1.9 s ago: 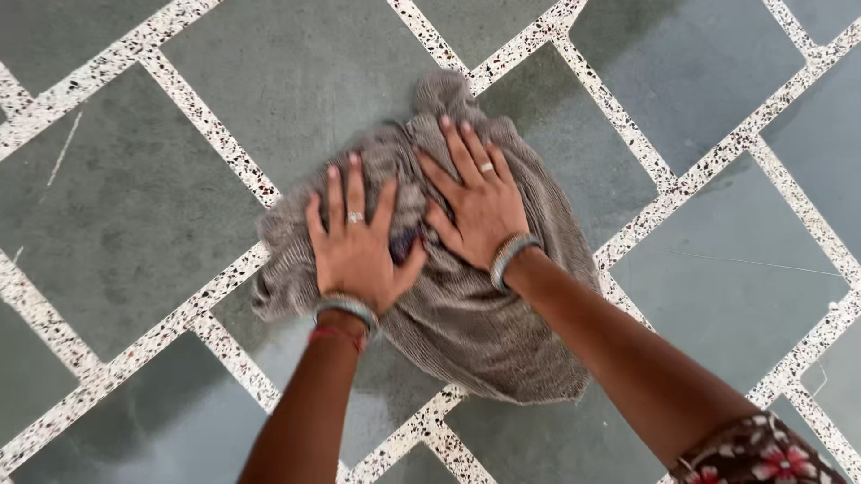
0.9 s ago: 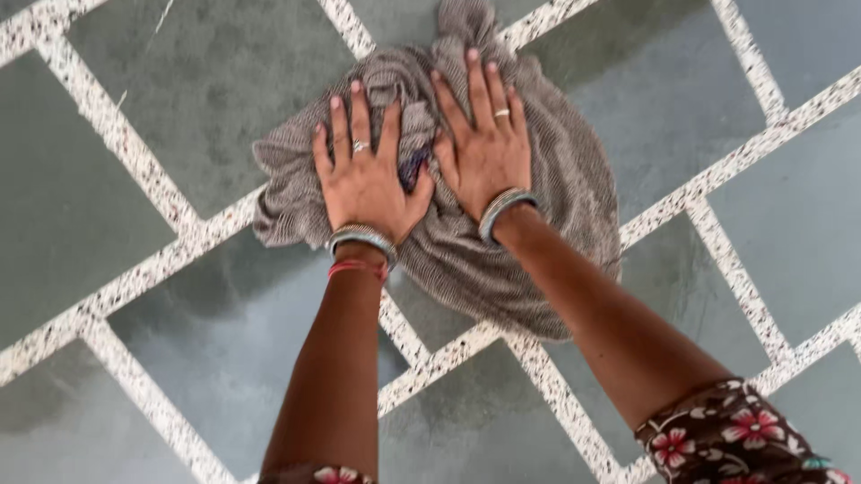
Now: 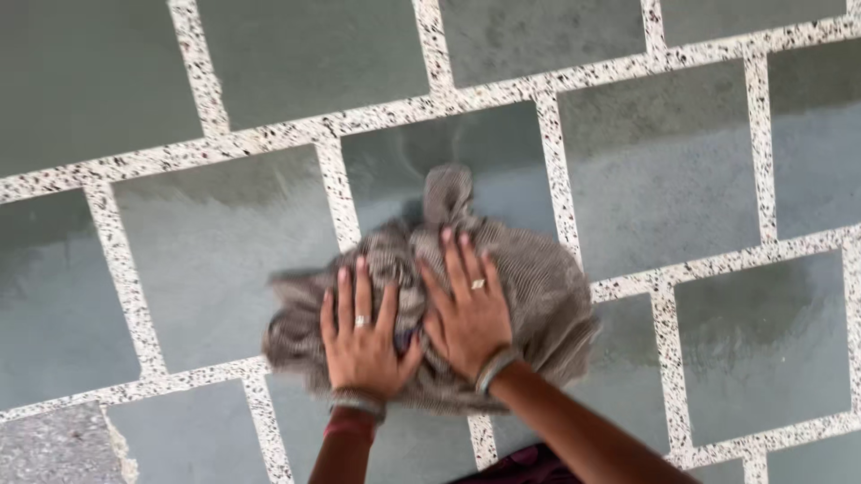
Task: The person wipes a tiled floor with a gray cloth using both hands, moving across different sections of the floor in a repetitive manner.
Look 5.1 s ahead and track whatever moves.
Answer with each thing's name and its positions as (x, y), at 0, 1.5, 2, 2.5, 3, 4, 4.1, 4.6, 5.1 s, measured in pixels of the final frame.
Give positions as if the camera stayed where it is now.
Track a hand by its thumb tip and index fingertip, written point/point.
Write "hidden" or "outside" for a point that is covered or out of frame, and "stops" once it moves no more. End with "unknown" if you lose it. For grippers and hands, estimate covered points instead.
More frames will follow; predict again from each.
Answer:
gray cloth: (435, 307) (91, 370) outside outside outside outside outside outside outside
left hand: (422, 326)/(393, 265) (79, 365)/(21, 332) outside/(18, 471) outside outside outside outside outside outside
right hand: (425, 303)/(422, 245) (70, 342)/(4, 305) (61, 477)/outside outside outside outside outside outside outside

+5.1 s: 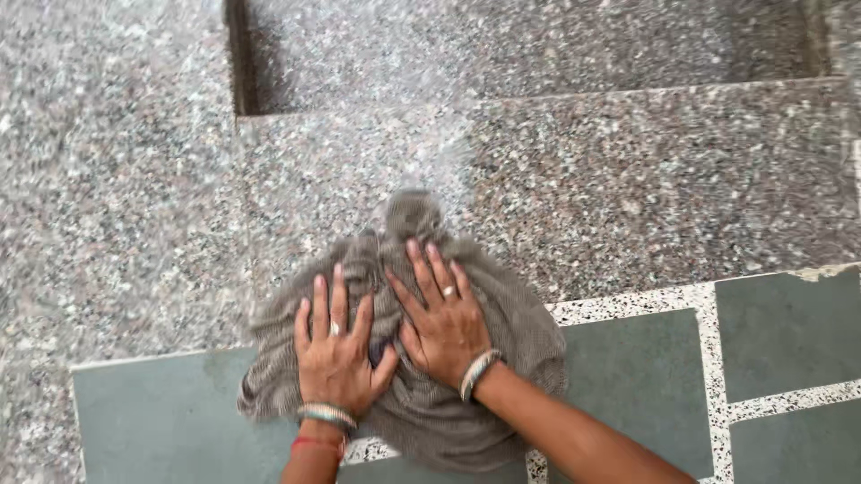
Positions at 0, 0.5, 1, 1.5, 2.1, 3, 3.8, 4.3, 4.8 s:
gray cloth: (408, 343) (326, 342) (233, 298) (173, 226) (107, 111) (36, 154) (107, 221) (79, 156) (73, 233)
left hand: (393, 346)/(368, 294) (319, 357)/(283, 308) (212, 301)/(165, 253) (147, 201)/(99, 148) (84, 110)/(23, 55) (23, 155)/outside (87, 238)/(58, 181) (66, 169)/(14, 115) (53, 235)/(2, 184)
right hand: (402, 324)/(387, 267) (321, 338)/(290, 284) (221, 282)/(182, 225) (152, 177)/(109, 117) (77, 75)/(20, 4) (17, 118)/outside (134, 157)/(132, 95) (91, 126)/(58, 61) (79, 198)/(36, 137)

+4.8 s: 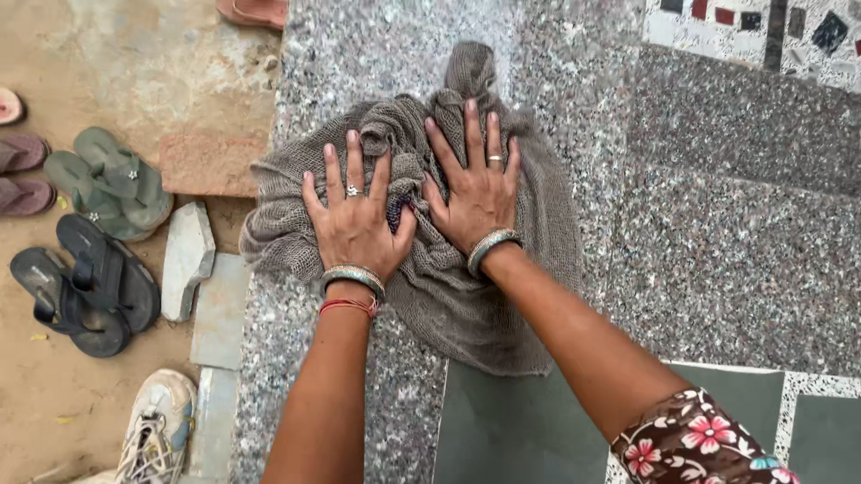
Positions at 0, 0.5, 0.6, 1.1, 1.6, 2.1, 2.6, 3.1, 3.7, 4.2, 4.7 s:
gray cloth: (425, 218) (412, 366) (411, 366) (416, 375) (392, 475) outside outside outside outside outside outside
left hand: (406, 215)/(384, 161) (401, 374)/(381, 323) (402, 375)/(382, 322) (410, 387)/(382, 343) (373, 462)/(354, 410) outside outside outside outside outside/(750, 458) outside/(827, 478)
right hand: (430, 186)/(433, 128) (421, 344)/(409, 294) (420, 345)/(410, 295) (421, 364)/(416, 324) (401, 441)/(397, 399) outside outside outside outside outside/(807, 476) outside

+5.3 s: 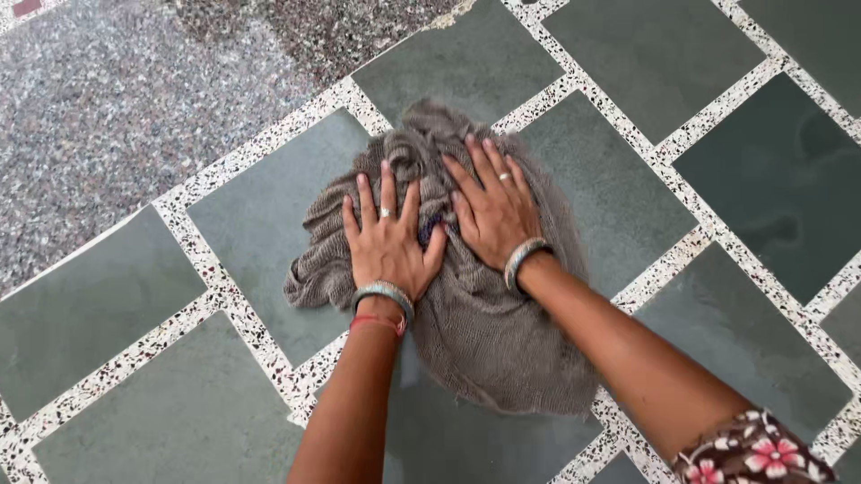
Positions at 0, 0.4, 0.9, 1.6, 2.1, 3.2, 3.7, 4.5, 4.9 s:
gray cloth: (452, 258) (481, 293) (498, 435) (507, 453) (591, 376) outside outside outside outside
left hand: (441, 222)/(413, 176) (476, 309)/(448, 261) (498, 421)/(478, 362) (523, 470)/(491, 413) (580, 365)/(551, 315) outside/(536, 452) outside outside outside
right hand: (458, 188)/(449, 146) (511, 270)/(514, 226) (525, 384)/(528, 337) (544, 434)/(540, 389) (621, 305)/(620, 263) (586, 468)/(588, 419) outside outside outside

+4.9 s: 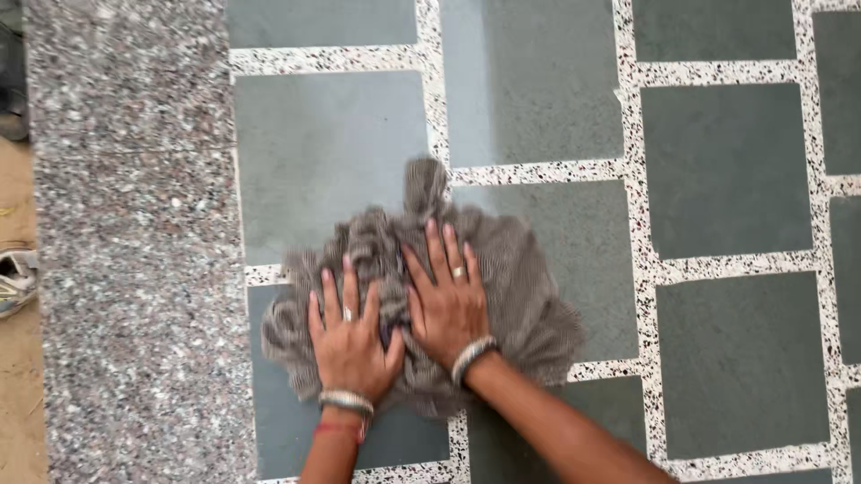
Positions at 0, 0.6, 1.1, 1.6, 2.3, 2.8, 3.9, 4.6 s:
gray cloth: (420, 298) (290, 264) (200, 269) (220, 427) outside outside outside outside
left hand: (400, 329)/(375, 278) (265, 293)/(228, 248) (177, 282)/(135, 244) (228, 450)/(190, 412) outside outside outside/(419, 471) (560, 483)/(554, 423)
right hand: (410, 289)/(406, 243) (267, 253)/(255, 208) (174, 242)/(151, 199) (218, 411)/(196, 370) outside/(252, 467) outside/(195, 466) (464, 468)/(468, 427) (587, 457)/(599, 421)

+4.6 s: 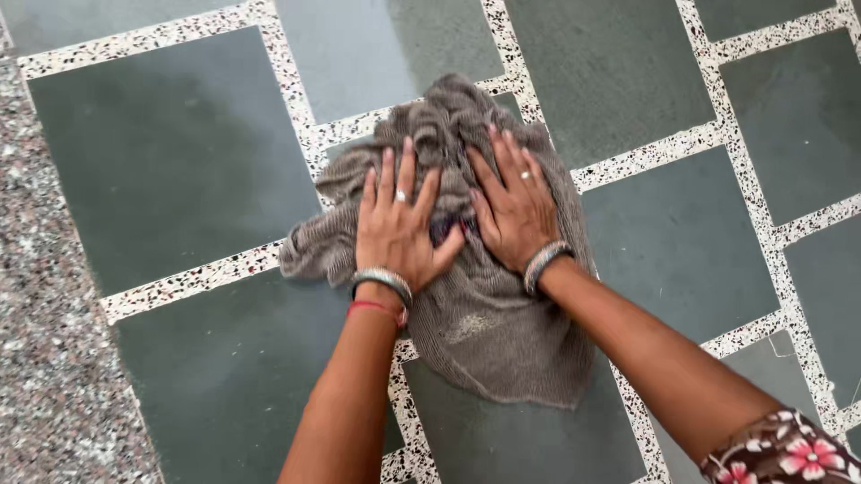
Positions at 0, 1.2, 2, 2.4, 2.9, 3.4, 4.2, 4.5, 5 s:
gray cloth: (457, 239) (641, 300) (674, 307) (672, 266) (720, 234) (742, 151) (810, 278) (838, 216) outside
left hand: (456, 231)/(433, 168) (651, 304)/(640, 242) (659, 334)/(642, 280) (666, 272)/(645, 216) (727, 254)/(710, 201) (768, 137)/(766, 82) (810, 278)/(806, 225) (836, 212)/(833, 162) outside
right hand: (477, 196)/(474, 148) (669, 265)/(679, 224) (693, 286)/(710, 249) (687, 229)/(696, 185) (755, 225)/(772, 191) (782, 120)/(806, 86) (840, 241)/(860, 210) outside outside

